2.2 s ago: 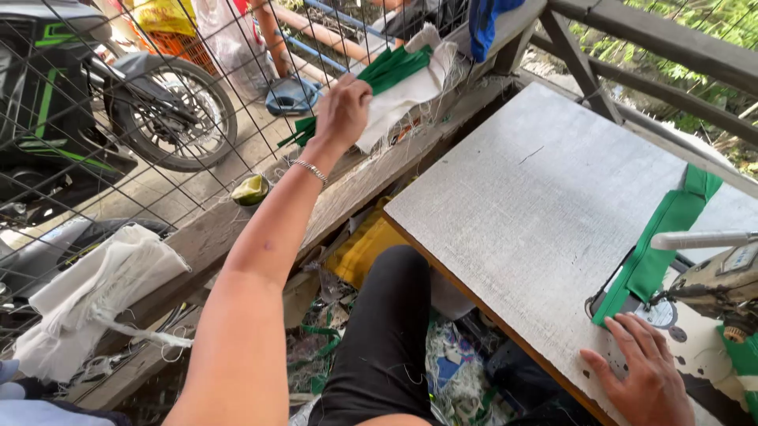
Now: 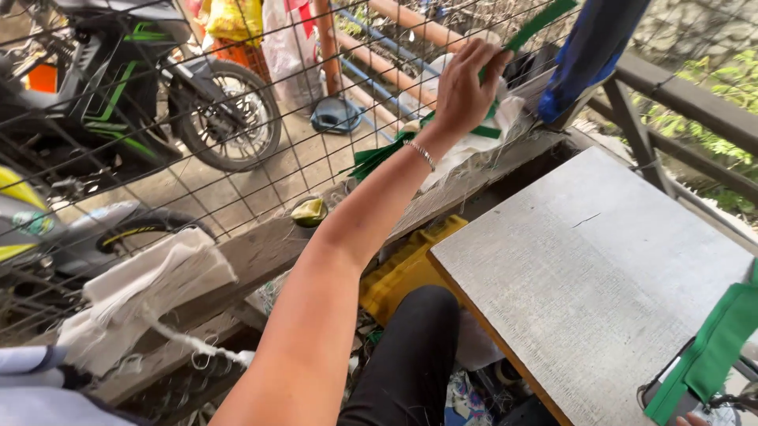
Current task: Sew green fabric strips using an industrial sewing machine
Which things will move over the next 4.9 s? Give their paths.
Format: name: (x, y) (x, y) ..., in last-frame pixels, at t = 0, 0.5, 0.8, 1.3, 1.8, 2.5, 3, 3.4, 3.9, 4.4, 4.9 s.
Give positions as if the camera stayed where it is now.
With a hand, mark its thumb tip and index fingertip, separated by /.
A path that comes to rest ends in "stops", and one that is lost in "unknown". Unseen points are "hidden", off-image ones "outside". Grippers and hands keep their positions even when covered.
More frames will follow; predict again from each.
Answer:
green zipper: (521, 38) outside (634, 425) (641, 419) outside outside (615, 415) outside (595, 384) (606, 389) outside
left hand: (506, 57)/(503, 63) outside/(571, 422) (518, 380)/(512, 376) (524, 310)/(503, 322) (630, 348)/(627, 356) outside/(714, 423) outside/(688, 401) outside/(658, 411) (605, 355)/(573, 320) unknown

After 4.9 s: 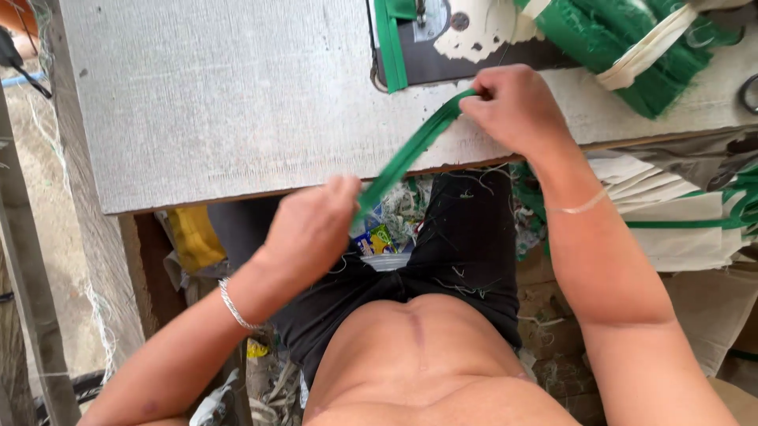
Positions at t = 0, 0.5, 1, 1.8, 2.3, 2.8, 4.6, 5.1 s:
green zipper: (409, 151) (439, 135) (437, 121) (434, 110) (437, 107) (436, 114) (385, 137) (385, 137)
left hand: (341, 193)/(346, 198) (421, 106)/(420, 77) (424, 52)/outside (425, 46)/outside (427, 48)/outside (425, 45)/outside (354, 267)/(340, 277) (331, 257)/(337, 232)
right hand: (470, 108)/(480, 124) (439, 65)/(457, 59) (427, 104)/(430, 73) unknown

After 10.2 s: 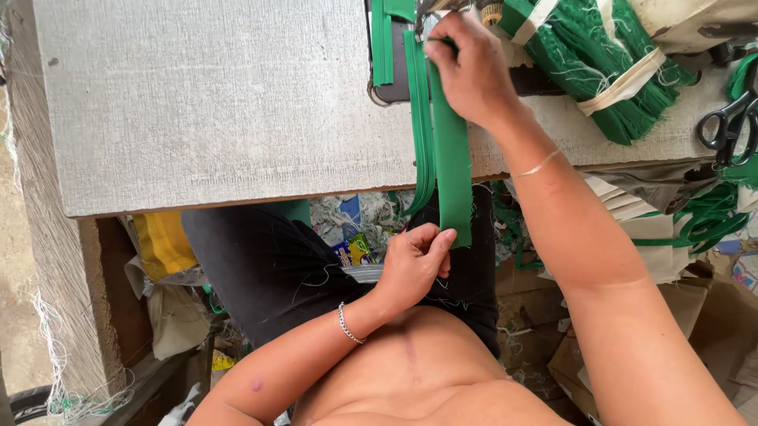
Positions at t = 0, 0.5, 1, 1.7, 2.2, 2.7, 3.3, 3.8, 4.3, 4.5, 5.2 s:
green zipper: (422, 130) (422, 130) (422, 130) (422, 130) (422, 130) (422, 130) (422, 130) (422, 130) (430, 153) (428, 153) (431, 147)
green fabric strip: (451, 142) (468, 189) (473, 221) (483, 205) (469, 211) (484, 204) (489, 193) (451, 163) (445, 164) (446, 153) (450, 141)
left hand: (451, 234)/(439, 263) (407, 244)/(382, 231) (460, 226)/(457, 214) (432, 242)/(427, 229) (416, 242)/(416, 239) (410, 252)/(405, 252) (453, 280)/(449, 300) (442, 241)/(415, 261) (424, 184)/(422, 149) (424, 179)/(423, 143) (421, 140)/(422, 103)
right hand: (433, 44)/(438, 49) (540, 139)/(540, 153) (500, 198)/(500, 202) (547, 173)/(547, 175) (550, 159)/(546, 163) (589, 133)/(584, 140) (514, 81)/(519, 83) (417, 57)/(425, 62) (420, 89)/(431, 97) (418, 75)/(424, 76) (413, 74)/(447, 63)

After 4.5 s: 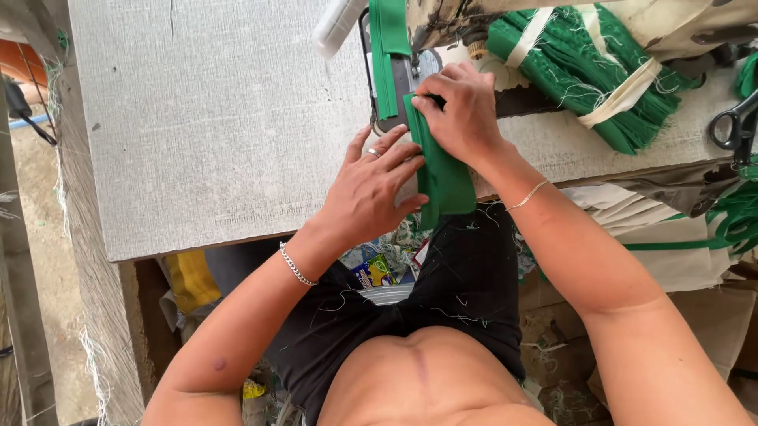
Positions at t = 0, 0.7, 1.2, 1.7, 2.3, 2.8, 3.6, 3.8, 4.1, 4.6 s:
green zipper: (423, 172) (426, 165) (428, 167) (426, 167) (427, 165) (428, 157) (426, 149) stops
green fabric strip: (448, 168) (450, 156) (446, 159) (446, 161) (445, 161) (449, 156) (449, 141) stops
left hand: (426, 195)/(422, 161) (420, 158)/(418, 123) (421, 153)/(421, 120) (413, 154)/(418, 124) (415, 140)/(419, 110) (416, 125)/(420, 94) (416, 119)/(419, 92) stops
right hand: (414, 96)/(420, 97) (410, 96)/(441, 83) (408, 95)/(442, 84) (424, 136)/(425, 114) (423, 128)/(421, 101) (425, 109)/(422, 86) (488, 92)/(482, 81) (679, 60)/(704, 34) (697, 107)/(695, 54) (714, 110)/(700, 69)

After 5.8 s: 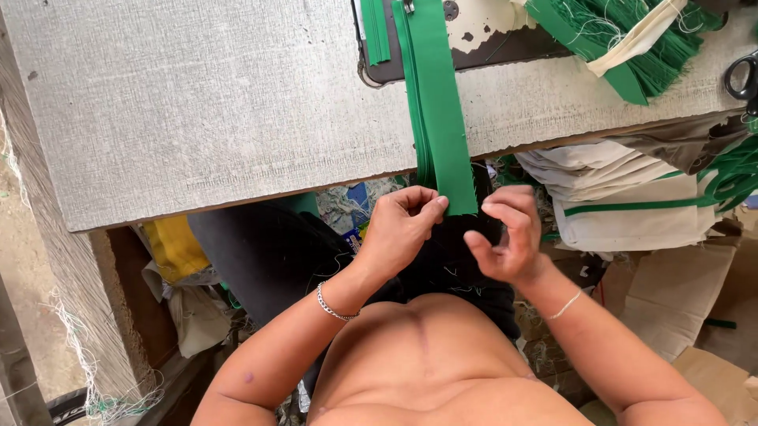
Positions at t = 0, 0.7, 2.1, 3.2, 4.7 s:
green zipper: (416, 106) (417, 114) (418, 139) (421, 137) (422, 126)
green fabric strip: (442, 104) (442, 108) (437, 106) (441, 105) (443, 85)
left hand: (442, 204)/(446, 209) (421, 196)/(419, 186) (409, 168)/(420, 163) (424, 67)/(420, 54) (414, 92)/(419, 66)
right hand: (463, 235)/(482, 207) (454, 200)/(443, 203) (445, 204)/(430, 204) (447, 209)/(433, 204) (449, 196)/(438, 195)

